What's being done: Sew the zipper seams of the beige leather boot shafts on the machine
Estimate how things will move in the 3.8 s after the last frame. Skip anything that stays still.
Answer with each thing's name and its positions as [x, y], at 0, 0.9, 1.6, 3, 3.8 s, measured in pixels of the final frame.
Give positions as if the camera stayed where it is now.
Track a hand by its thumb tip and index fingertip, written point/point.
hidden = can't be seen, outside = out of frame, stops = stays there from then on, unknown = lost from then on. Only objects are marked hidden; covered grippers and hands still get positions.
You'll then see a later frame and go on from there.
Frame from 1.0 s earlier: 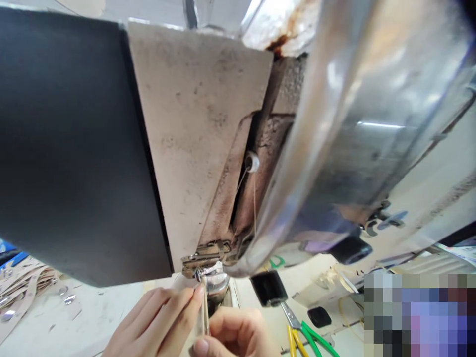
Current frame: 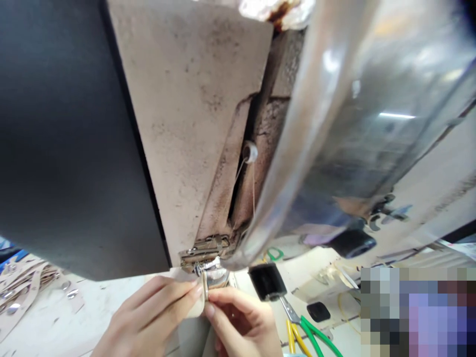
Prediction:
right hand: [202, 300]/[200, 318] [205, 293]/[201, 304] [210, 290]/[196, 280] [255, 265]/[252, 262] [237, 292]/[210, 284]

